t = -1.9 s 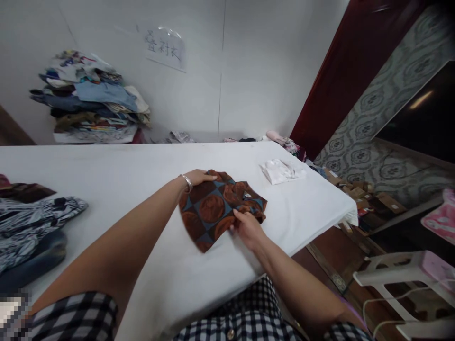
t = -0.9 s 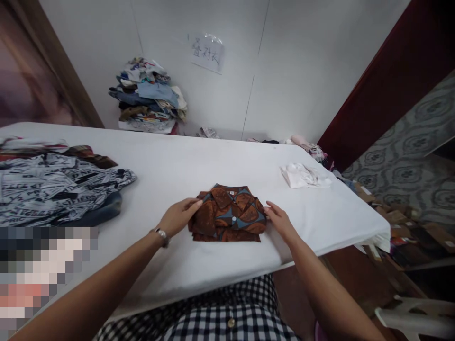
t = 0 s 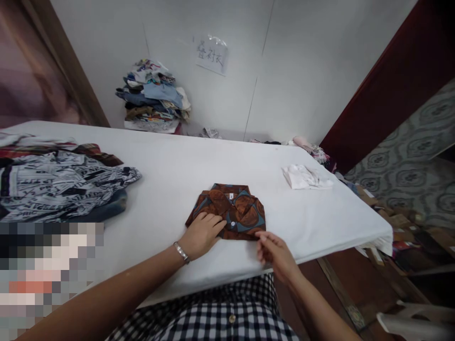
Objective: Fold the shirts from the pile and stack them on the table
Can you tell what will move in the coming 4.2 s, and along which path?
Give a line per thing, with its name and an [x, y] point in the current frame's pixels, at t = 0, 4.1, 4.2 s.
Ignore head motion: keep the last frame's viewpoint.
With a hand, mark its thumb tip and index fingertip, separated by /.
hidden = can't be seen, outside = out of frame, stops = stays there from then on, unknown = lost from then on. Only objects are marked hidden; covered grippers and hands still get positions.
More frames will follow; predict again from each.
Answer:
brown and blue patterned shirt: [229, 212] [308, 175] [308, 175]
black and white newspaper-print shirt: [64, 184] [2, 190] [3, 178]
left hand: [220, 234]/[226, 225] [45, 156]/[32, 156] [64, 134]/[50, 130]
right hand: [261, 235]/[256, 235] [199, 220]/[198, 219] [201, 217]/[201, 215]

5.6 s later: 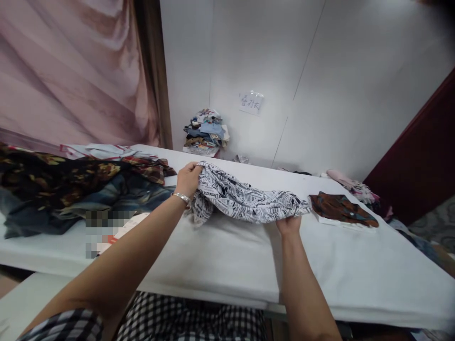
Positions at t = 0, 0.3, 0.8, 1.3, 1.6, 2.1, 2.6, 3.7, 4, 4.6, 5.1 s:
black and white newspaper-print shirt: [242, 200] [265, 191] [237, 206] [233, 201] [232, 201] [239, 210] [233, 207] [228, 215] [232, 213] [230, 211] [231, 207]
left hand: [201, 166]/[203, 168] [195, 149]/[195, 153] [213, 175]/[213, 177] [233, 227]/[233, 215] [226, 221]/[226, 225] [197, 204]/[195, 195] unknown
right hand: [296, 196]/[285, 189] [350, 204]/[343, 188] [288, 178]/[288, 179] [262, 227]/[264, 217] [295, 214]/[293, 213] [308, 233]/[310, 224] [287, 229]/[285, 221] [271, 257]/[268, 238] [317, 234]/[312, 228] [290, 241]/[295, 226] [332, 240]/[333, 236]

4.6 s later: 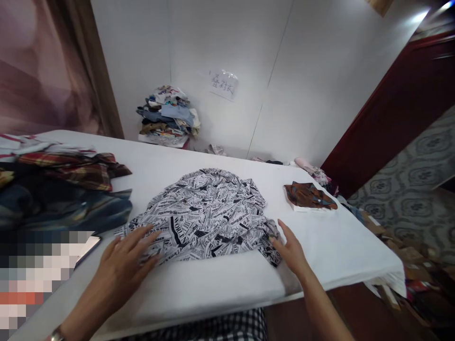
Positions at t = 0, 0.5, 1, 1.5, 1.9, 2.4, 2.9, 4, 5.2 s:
black and white newspaper-print shirt: [208, 217] [209, 213] [210, 221] [210, 224] [213, 223] [217, 222] [221, 221] [201, 219] [206, 217]
left hand: [157, 254]/[159, 235] [161, 258]/[168, 251] [154, 269]/[165, 265] [153, 272]/[164, 265] [167, 263]/[178, 258] [186, 268]/[193, 246] [179, 265]/[191, 255] [170, 251]/[174, 251] [171, 255]/[158, 240]
right hand: [272, 238]/[276, 222] [310, 233]/[310, 228] [304, 227]/[304, 222] [262, 191]/[266, 194] [270, 193]/[271, 194] [270, 214]/[268, 208] [316, 241]/[318, 236] [264, 196]/[264, 195] [279, 197]/[279, 194]

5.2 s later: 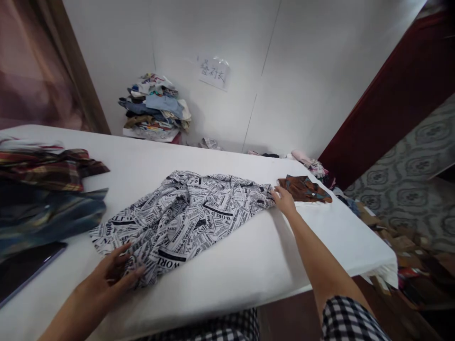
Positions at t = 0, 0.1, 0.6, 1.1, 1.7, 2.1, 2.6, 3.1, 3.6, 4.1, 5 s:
black and white newspaper-print shirt: [188, 217] [187, 216] [201, 209] [198, 238] [203, 233] [206, 231] [209, 228] [201, 235] [193, 237] [175, 237] [190, 235]
left hand: [143, 262]/[133, 244] [148, 270]/[135, 245] [114, 261]/[124, 238] [111, 266]/[122, 250] [118, 193]/[122, 190] [134, 222]/[126, 226] [114, 245]/[105, 254] [125, 257]/[126, 250] [143, 262]/[147, 254] stops
right hand: [270, 193]/[271, 189] [271, 202]/[274, 192] [284, 210]/[284, 213] [265, 228]/[260, 220] [199, 255]/[193, 243] [200, 255]/[194, 243] [202, 254]/[195, 242] [211, 220]/[206, 214] [194, 183]/[199, 183] [245, 168]/[238, 164] [254, 188]/[252, 190]

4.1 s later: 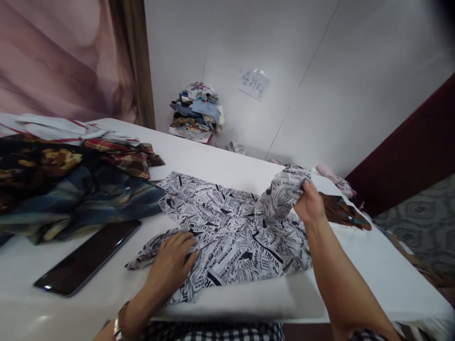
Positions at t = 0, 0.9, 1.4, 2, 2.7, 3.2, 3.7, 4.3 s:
black and white newspaper-print shirt: [227, 233] [230, 234] [239, 235] [243, 239] [237, 232] [235, 233] [236, 225] [238, 221]
left hand: [195, 250]/[197, 243] [196, 250]/[195, 241] [203, 221]/[198, 216] [206, 188]/[203, 192] [233, 193]/[228, 188] [224, 161]/[220, 159] [217, 223]/[216, 220] [201, 276]/[207, 268]
right hand: [299, 181]/[287, 175] [288, 199]/[285, 200] [307, 199]/[304, 200] [308, 213]/[306, 207] [293, 198]/[290, 195] [275, 211]/[273, 207] [305, 207]/[302, 206] [328, 229]/[325, 229]

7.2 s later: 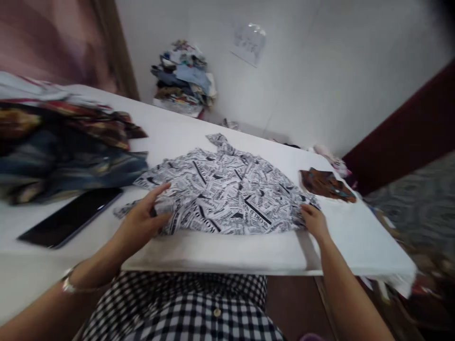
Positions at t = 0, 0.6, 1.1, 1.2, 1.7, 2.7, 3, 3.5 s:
black and white newspaper-print shirt: [224, 192] [238, 195] [241, 200] [242, 201] [240, 201] [220, 200] [217, 200] [214, 201]
left hand: [172, 210]/[170, 185] [151, 236]/[159, 226] [125, 241]/[127, 237] [151, 253]/[146, 248] [112, 249]/[124, 245] [155, 207]/[151, 209] [171, 228]/[175, 219] [168, 235]/[175, 220]
right hand: [299, 209]/[297, 207] [302, 213]/[302, 207] [302, 217]/[303, 212] [302, 218]/[303, 212] unknown

